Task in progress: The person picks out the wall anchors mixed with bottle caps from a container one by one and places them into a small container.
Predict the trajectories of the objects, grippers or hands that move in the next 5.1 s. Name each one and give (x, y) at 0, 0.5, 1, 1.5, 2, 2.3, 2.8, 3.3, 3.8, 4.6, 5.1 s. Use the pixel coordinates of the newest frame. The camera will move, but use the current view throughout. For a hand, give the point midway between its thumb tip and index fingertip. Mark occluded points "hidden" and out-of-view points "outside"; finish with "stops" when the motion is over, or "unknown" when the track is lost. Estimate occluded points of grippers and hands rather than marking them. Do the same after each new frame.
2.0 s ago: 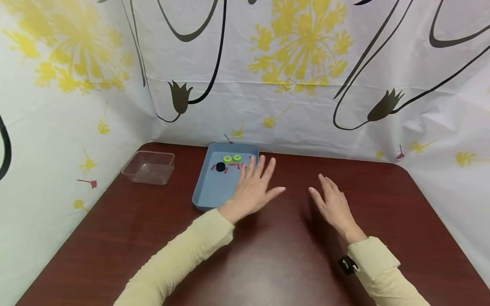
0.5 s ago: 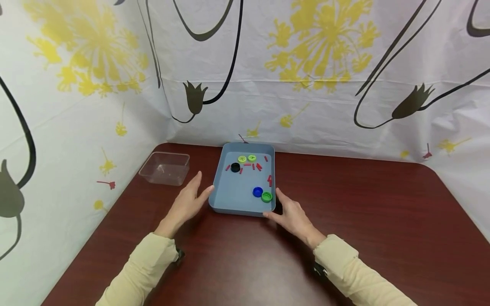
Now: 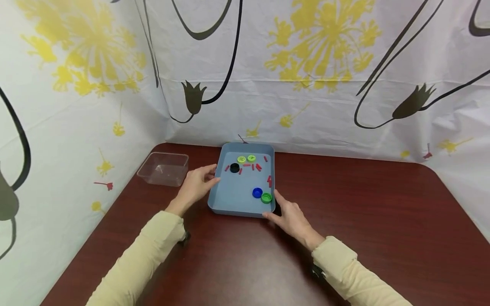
red wall anchor: (227, 168) (227, 168) (227, 168) (227, 168) (227, 168) (228, 167) (228, 167) (205, 160) (174, 164) (172, 174) (175, 177)
left hand: (222, 172) (227, 167) (231, 167) (231, 170) (231, 170) (232, 170) (232, 167) (211, 163) (179, 166) (176, 172) (202, 163)

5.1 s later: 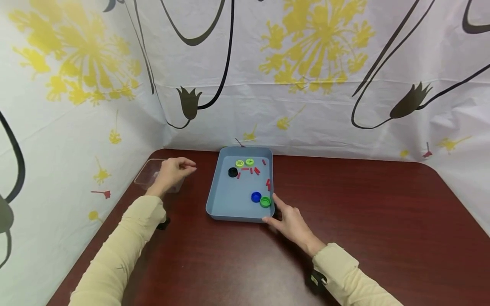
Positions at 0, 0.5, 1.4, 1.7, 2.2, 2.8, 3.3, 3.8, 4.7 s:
red wall anchor: (238, 175) (238, 175) (238, 175) (238, 175) (238, 175) (239, 175) (239, 176) (237, 174) (183, 166)
left hand: (199, 167) (232, 170) (242, 175) (243, 175) (244, 175) (245, 176) (244, 178) (243, 176) (188, 168)

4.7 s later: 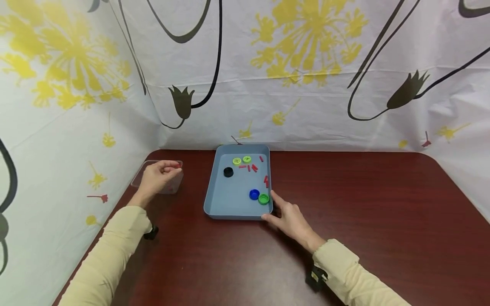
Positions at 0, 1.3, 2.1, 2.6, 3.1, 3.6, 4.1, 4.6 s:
red wall anchor: (179, 167) hidden (160, 184) stops
red wall anchor: (265, 178) (265, 178) (265, 178) (265, 178) (266, 178) (263, 178) (241, 166) (197, 158)
left hand: (184, 168) (194, 171) (259, 173) (270, 177) (270, 179) (267, 180) (245, 167) (204, 160)

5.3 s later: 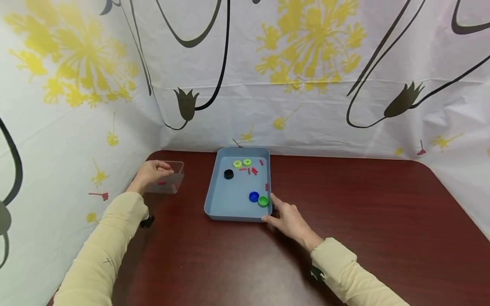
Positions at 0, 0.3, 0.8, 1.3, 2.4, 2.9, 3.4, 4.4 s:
red wall anchor: (170, 170) (163, 176) (151, 186) stops
red wall anchor: (266, 187) (266, 187) (266, 187) (266, 187) (267, 186) (266, 187) (265, 183) (183, 165)
left hand: (176, 171) (174, 173) (217, 167) (260, 182) (270, 187) (269, 190) (269, 185) (188, 166)

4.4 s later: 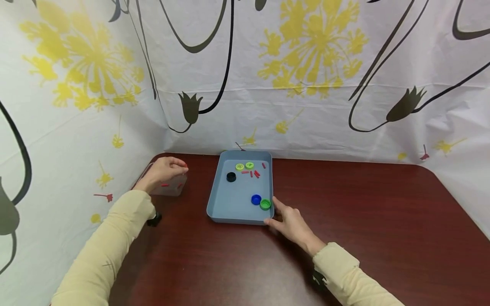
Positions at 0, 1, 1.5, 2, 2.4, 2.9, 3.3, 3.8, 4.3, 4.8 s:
red wall anchor: (186, 167) hidden hidden (165, 193) stops
left hand: (191, 168) (190, 169) (231, 168) (241, 168) (243, 171) (249, 171) stops

